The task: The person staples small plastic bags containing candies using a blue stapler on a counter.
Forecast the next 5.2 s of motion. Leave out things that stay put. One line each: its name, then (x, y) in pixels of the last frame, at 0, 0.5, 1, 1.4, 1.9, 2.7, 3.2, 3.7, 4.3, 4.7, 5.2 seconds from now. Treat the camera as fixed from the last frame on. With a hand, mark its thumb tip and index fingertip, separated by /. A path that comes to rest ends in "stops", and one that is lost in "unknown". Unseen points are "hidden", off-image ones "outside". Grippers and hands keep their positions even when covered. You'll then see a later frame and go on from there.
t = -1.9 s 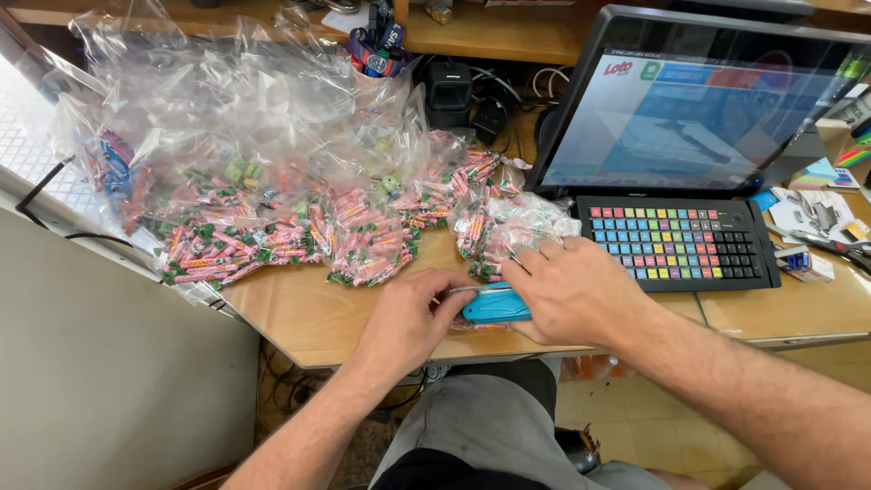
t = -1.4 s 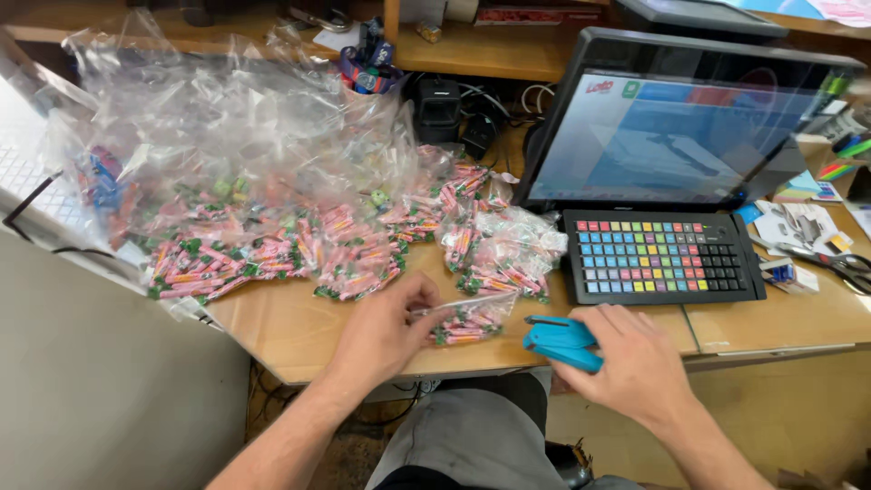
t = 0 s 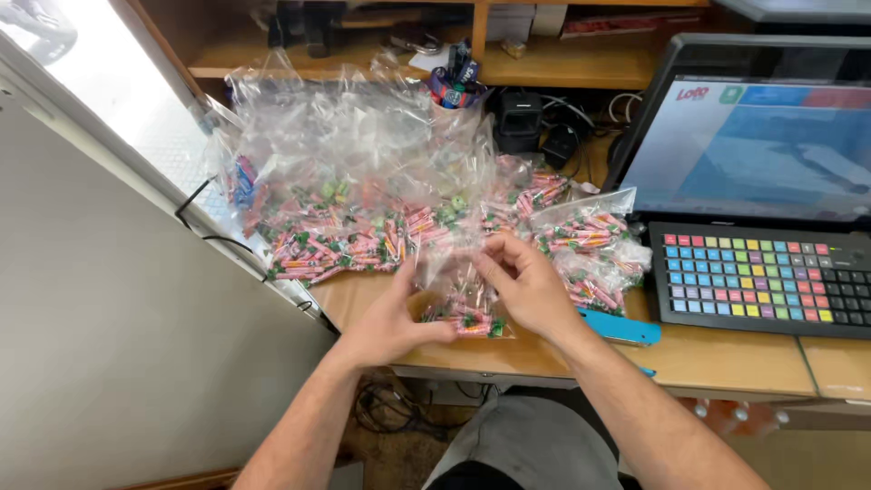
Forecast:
blue stapler: (619, 333) (619, 333) (619, 333) (619, 333) (619, 333) (619, 333) (619, 333) (619, 333) (590, 358) (593, 339) (524, 304)
small clear bag of pink candies: (459, 299) (467, 317) (447, 304) (443, 315) (443, 313) (441, 308) (444, 307) (452, 303) (453, 313) (473, 315) (480, 320)
left hand: (459, 345)/(439, 258) (429, 279)/(438, 261) (408, 260)/(428, 265) (414, 278)/(412, 251) (400, 285)/(426, 274) (412, 295)/(398, 245) (400, 313)/(413, 310) (443, 302)/(434, 283) (446, 307)/(440, 297) (464, 311)/(457, 301) (474, 310)/(474, 306)
right hand: (475, 258)/(473, 261) (496, 268)/(489, 252) (491, 261)/(483, 257) (506, 250)/(493, 256) (475, 271)/(467, 265) (468, 295)/(462, 271) (481, 278)/(463, 277) (503, 312)/(494, 285) (592, 388)/(591, 332) (562, 353)/(577, 346) (535, 308)/(514, 288)

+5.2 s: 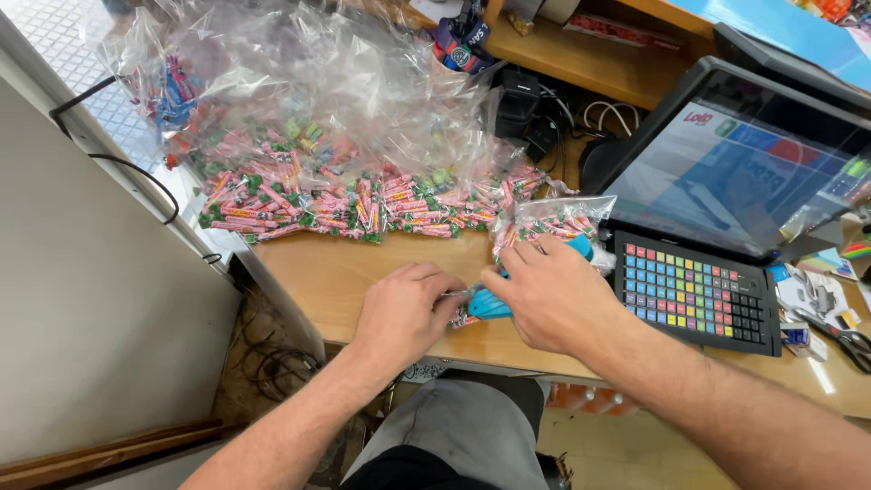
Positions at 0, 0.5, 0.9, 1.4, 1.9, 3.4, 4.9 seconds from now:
blue stapler: (506, 295) (520, 289) (495, 294) (498, 286) (487, 292) (515, 329) (516, 325)
small clear bag of pink candies: (461, 306) (463, 305) (473, 312) (476, 307) (474, 305) (543, 192) (543, 192)
left hand: (459, 296)/(459, 292) (455, 297)/(456, 288) (464, 304)/(464, 276) (455, 289)/(459, 284) (460, 283)/(464, 278) (483, 189)/(497, 163) (528, 315)/(478, 220)
right hand: (522, 301)/(503, 278) (530, 298)/(520, 268) (498, 316)/(496, 283) (506, 301)/(505, 262) (498, 308)/(501, 267) (510, 338)/(545, 306) (523, 253)/(510, 242)

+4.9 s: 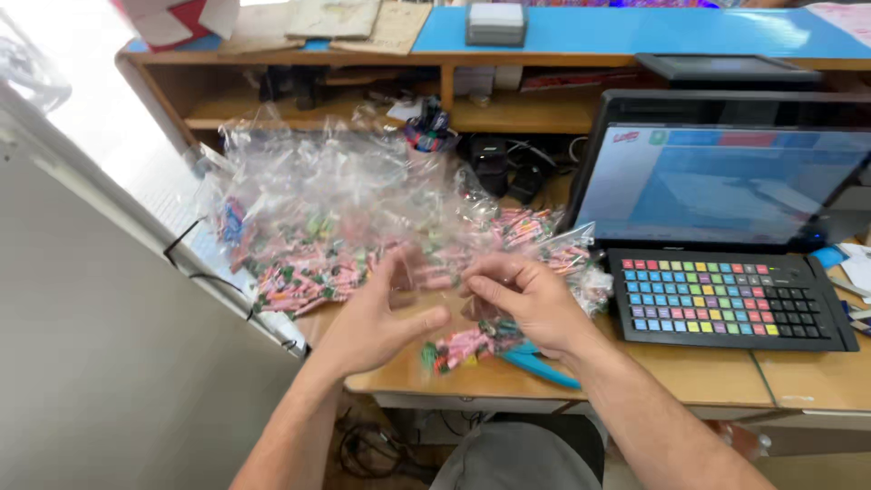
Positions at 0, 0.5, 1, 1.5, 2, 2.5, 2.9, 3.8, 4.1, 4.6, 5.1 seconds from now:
blue stapler: (533, 359) (533, 359) (533, 359) (533, 359) (533, 359) (533, 359) (516, 342) (530, 310) (505, 311) (508, 321) (525, 309)
small clear bag of pink candies with yellow and orange pieces: (460, 324) (404, 325) (402, 324) (396, 319) (400, 319) (397, 320) (396, 315) (426, 330) (429, 337) (422, 334) (422, 329)
left hand: (458, 329)/(424, 260) (361, 299)/(385, 289) (351, 308)/(370, 307) (363, 306)/(350, 269) (366, 309)/(371, 299) (342, 316)/(364, 313) (395, 308)/(397, 304) (417, 327)/(420, 321) (428, 329)/(431, 323) (411, 331)/(413, 318) (395, 325)/(402, 322)
right hand: (472, 281)/(461, 274) (428, 282)/(424, 278) (446, 282)/(441, 279) (439, 283)/(434, 264) (441, 285)/(434, 275) (442, 304)/(434, 288) (477, 353)/(483, 299) (498, 334)/(475, 283) (490, 306)/(465, 293) (486, 325)/(484, 299) (507, 330)/(490, 289)

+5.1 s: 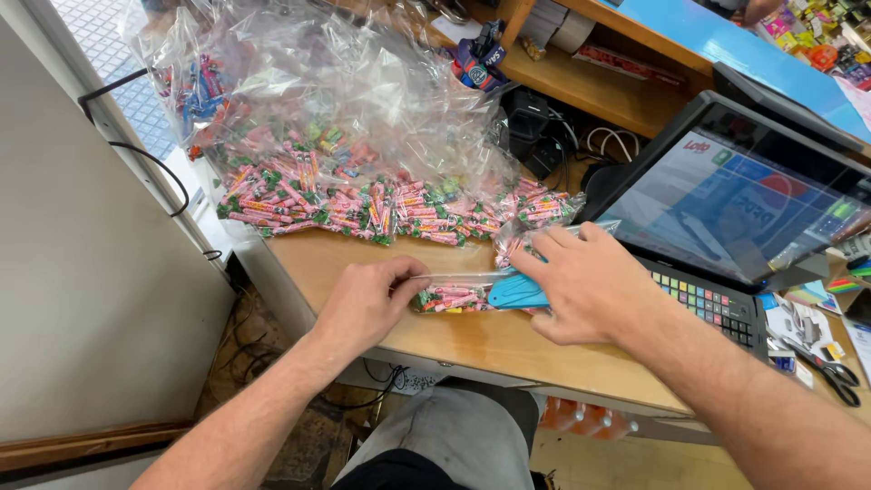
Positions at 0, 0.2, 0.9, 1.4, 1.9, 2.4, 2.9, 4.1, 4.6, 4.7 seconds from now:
blue stapler: (524, 289) (524, 313) (528, 249) (475, 276) (527, 284) (605, 464) (563, 423) (488, 312) stops
small clear bag of pink candies with yellow and orange pieces: (455, 293) (453, 303) (447, 283) (448, 294) (459, 287) (517, 213) (555, 200) stops
small clear bag of multicolored square candies: hidden hidden hidden hidden hidden hidden hidden (599, 190) (536, 278) (509, 267)
left hand: (422, 282)/(428, 279) (420, 280)/(429, 278) (419, 271)/(418, 263) (433, 270)/(440, 268) (437, 271)/(440, 266) (535, 205)/(532, 200) (550, 201)/(558, 187) (642, 117)/(658, 110) (530, 268)/(526, 240) (492, 248)/(488, 239)
right hand: (540, 312)/(528, 265) (535, 361)/(526, 289) (545, 262)/(528, 223) (479, 295)/(482, 250) (525, 300)/(536, 254) (593, 457)/(578, 445) (544, 428)/(555, 384) (535, 262)/(596, 161) (550, 243)/(543, 229) (545, 239)/(535, 227)

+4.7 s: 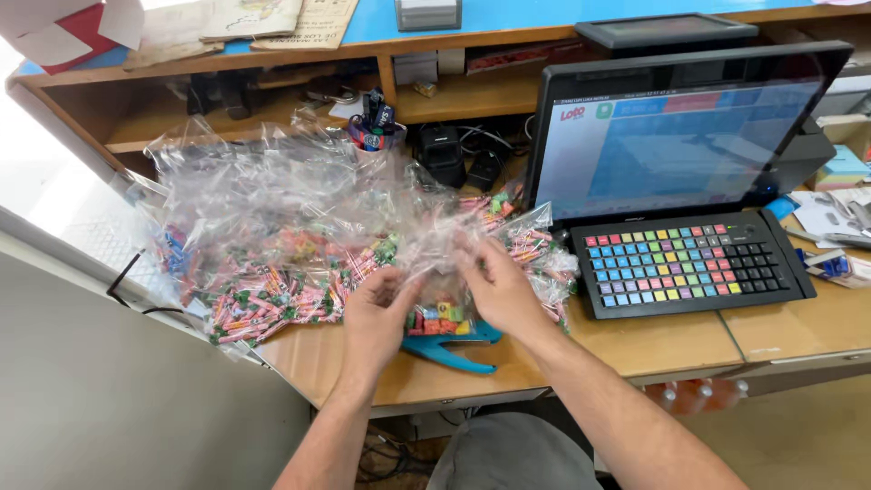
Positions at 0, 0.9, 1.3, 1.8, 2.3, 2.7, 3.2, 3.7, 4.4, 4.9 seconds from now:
small clear bag of multicolored square candies: (440, 293) (434, 308) (434, 301) (423, 307) (434, 325) (437, 326) (425, 322) (425, 324) (424, 328) (410, 326)
left hand: (418, 282)/(413, 275) (417, 285)/(398, 250) (400, 283)/(401, 274) (377, 300)/(385, 284) (367, 283)/(372, 264) (373, 301)/(385, 284) (333, 281)/(357, 260) (382, 307)/(383, 290) (401, 309)/(390, 279) (379, 308)/(384, 303)
right hand: (458, 255)/(449, 247) (458, 260)/(458, 243) (475, 271)/(492, 228) (455, 291)/(450, 270) (460, 268)/(453, 257) (478, 271)/(460, 267) (458, 282)/(461, 246) (459, 293)/(451, 275) (454, 306)/(448, 289) (424, 365)/(451, 284)

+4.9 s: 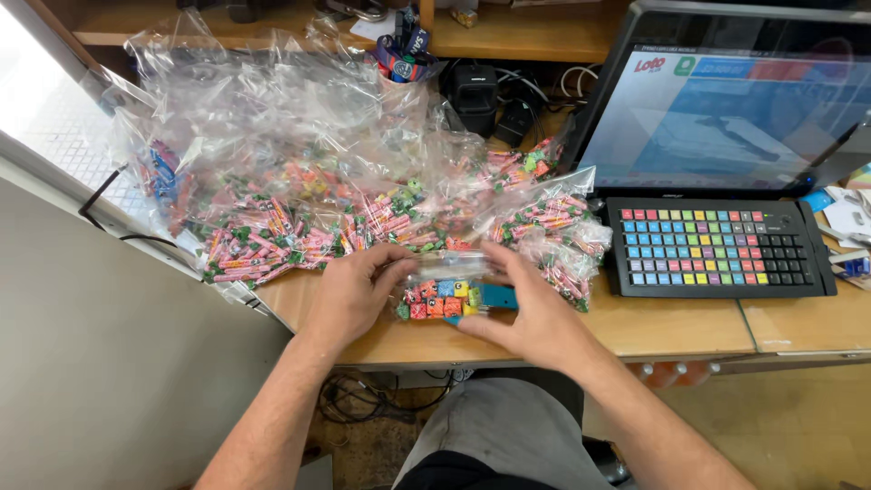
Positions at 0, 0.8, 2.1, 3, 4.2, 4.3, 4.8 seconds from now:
blue stapler: (487, 302) (531, 300) (546, 273) (502, 293) (628, 413) (623, 414) (522, 371)
small clear bag of multicolored square candies: (441, 290) (440, 302) (461, 302) (480, 314) (568, 81) (567, 113) (563, 129)
left hand: (409, 267)/(414, 261) (423, 297)/(428, 283) (420, 287)/(429, 275) (451, 286)/(461, 278) (540, 59)/(545, 49) (540, 81)/(535, 73) (476, 229)/(450, 141)
right hand: (455, 333)/(486, 249) (546, 325)/(533, 270) (557, 295)/(557, 248) (516, 311)/(505, 268) (610, 417)/(603, 394) (604, 417)/(602, 392) (499, 396)/(511, 335)

